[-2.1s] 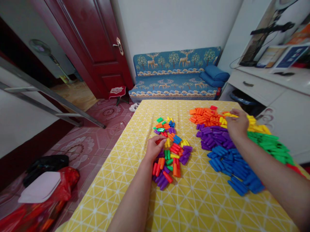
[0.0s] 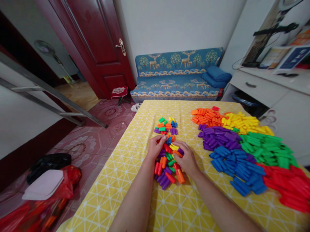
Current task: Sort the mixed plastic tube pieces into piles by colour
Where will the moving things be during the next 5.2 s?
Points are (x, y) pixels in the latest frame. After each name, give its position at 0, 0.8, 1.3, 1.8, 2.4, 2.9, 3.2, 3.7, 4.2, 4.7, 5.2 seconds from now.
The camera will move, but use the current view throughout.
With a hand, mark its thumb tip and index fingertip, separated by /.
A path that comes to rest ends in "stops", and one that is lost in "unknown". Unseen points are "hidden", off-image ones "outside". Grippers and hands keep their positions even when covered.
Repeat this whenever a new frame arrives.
bunch of yellow tube pieces: (179, 148) (180, 148) (181, 149) (182, 150) (244, 115) hidden hidden hidden hidden hidden hidden
bunch of green tube pieces: hidden hidden hidden hidden hidden hidden hidden (163, 129) (164, 131) (165, 120) (165, 121)
left hand: (166, 137)/(168, 138) (175, 149)/(175, 142) (169, 141)/(169, 141) (169, 141)/(169, 140) (168, 141)/(169, 140) (165, 136)/(167, 137) (156, 133)/(157, 131) (169, 133)/(165, 128) (170, 134)/(167, 133) (169, 120)/(166, 119) (169, 123)/(166, 120)
right hand: (177, 153)/(172, 144) (179, 148)/(177, 145) (179, 150)/(178, 144) (184, 152)/(183, 149) (242, 115)/(246, 114) (203, 127)/(205, 123) (186, 142)/(184, 139) (184, 144)/(180, 144) stops

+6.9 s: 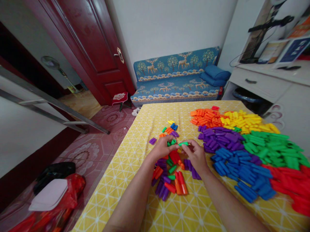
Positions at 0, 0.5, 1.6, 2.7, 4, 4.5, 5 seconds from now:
bunch of green tube pieces: (171, 143) (164, 129) (171, 144) (170, 145) (167, 134) (179, 143) (187, 142)
green tube piece: (184, 144) (181, 146) (182, 146) (276, 135) hidden hidden hidden
green tube piece: hidden hidden hidden hidden (159, 144) (164, 150) (156, 147)
left hand: (179, 146)/(176, 145) (164, 131)/(164, 129) (178, 148)/(176, 147) (171, 143)/(175, 143) (147, 129)/(164, 128) (154, 131)/(175, 134) (152, 132)/(157, 133)
right hand: (184, 145)/(184, 144) (181, 146)/(181, 146) (180, 148)/(179, 143) (262, 130)/(272, 135) (181, 145)/(181, 140) (179, 148)/(178, 137) (185, 145)/(186, 141)

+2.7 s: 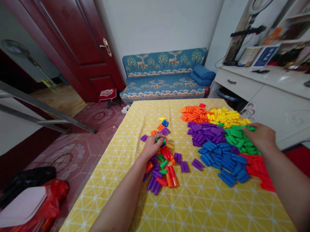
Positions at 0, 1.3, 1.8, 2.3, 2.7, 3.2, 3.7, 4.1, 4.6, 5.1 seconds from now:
bunch of green tube pieces: (161, 140) (158, 130) (170, 139) (177, 137) (223, 129) (249, 133) hidden hidden hidden hidden
green tube piece: hidden (150, 141) (156, 146) (147, 144) (143, 136) (143, 135) (149, 132) (170, 146) hidden hidden
left hand: (162, 139)/(165, 139) (138, 126)/(155, 124) (145, 127)/(166, 130) (143, 129)/(148, 130) (131, 132)/(138, 128) (133, 132)/(138, 129) (151, 133)/(149, 125) (172, 153)/(172, 133) (153, 134)/(154, 129) (154, 137)/(153, 134)
right hand: (240, 124)/(247, 128) (171, 141)/(172, 135) (170, 143)/(169, 133) (175, 140)/(176, 136) (229, 123)/(222, 127) (262, 131)/(247, 123) (234, 120)/(233, 119) (170, 149)/(167, 141) (238, 130)/(240, 128) (171, 152)/(170, 143)

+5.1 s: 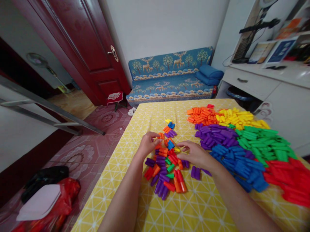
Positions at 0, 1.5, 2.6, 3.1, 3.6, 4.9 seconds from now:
bunch of red tube pieces: (173, 159) (172, 146) (191, 147) hidden hidden hidden
left hand: (160, 140)/(159, 137) (168, 148)/(173, 144) (170, 145)/(172, 144) (170, 144)/(171, 144) (169, 144)/(171, 144) (169, 146)/(172, 139)
right hand: (179, 155)/(177, 145) (171, 148)/(171, 138) (188, 147)/(187, 140) unknown

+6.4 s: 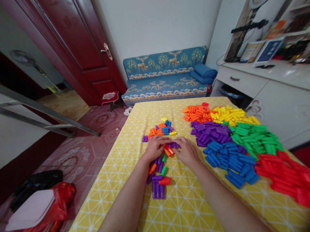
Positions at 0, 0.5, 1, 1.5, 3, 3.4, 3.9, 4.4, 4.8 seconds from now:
bunch of purple tube pieces: hidden hidden hidden hidden hidden (165, 167) (165, 167) (166, 168) (164, 154)
left hand: (164, 145)/(172, 141) (168, 147)/(170, 144) (167, 143)/(168, 142) (166, 143)/(168, 143) (146, 131)/(151, 130) (155, 141)/(153, 130) (158, 140)/(156, 131) (154, 137)/(154, 133) (154, 137)/(155, 134)
right hand: (176, 148)/(173, 141) (216, 133)/(201, 130) (172, 143)/(171, 140) (204, 134)/(193, 132) (152, 179)/(151, 180) (172, 142)/(173, 135) (165, 132)/(167, 126) (162, 167)/(161, 156) (164, 154)/(160, 150)

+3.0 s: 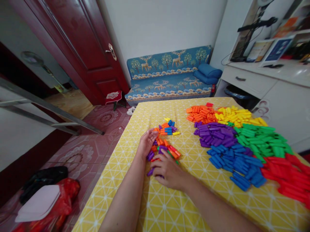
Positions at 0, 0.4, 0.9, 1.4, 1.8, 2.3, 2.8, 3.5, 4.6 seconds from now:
bunch of purple tube pieces: hidden (169, 167) (169, 167) (169, 168) (167, 154) (178, 144) (197, 133) hidden hidden
red tube piece: hidden hidden hidden hidden (173, 138) (173, 138) (173, 138) (173, 138) (180, 141)
left hand: (149, 130)/(154, 130) (159, 141)/(156, 130) (161, 140)/(159, 131) (157, 137)/(158, 133) (157, 137)/(158, 134) (156, 136)/(158, 134) (156, 136)/(158, 134) (156, 136)/(158, 134) (162, 141)/(165, 135)
right hand: (155, 178)/(154, 179) (175, 142)/(176, 135) (168, 132)/(171, 126) (165, 167)/(164, 155) (167, 154)/(163, 150) (176, 145)/(175, 140) (196, 134)/(196, 131) (220, 132)/(215, 128) (179, 143)/(178, 139)

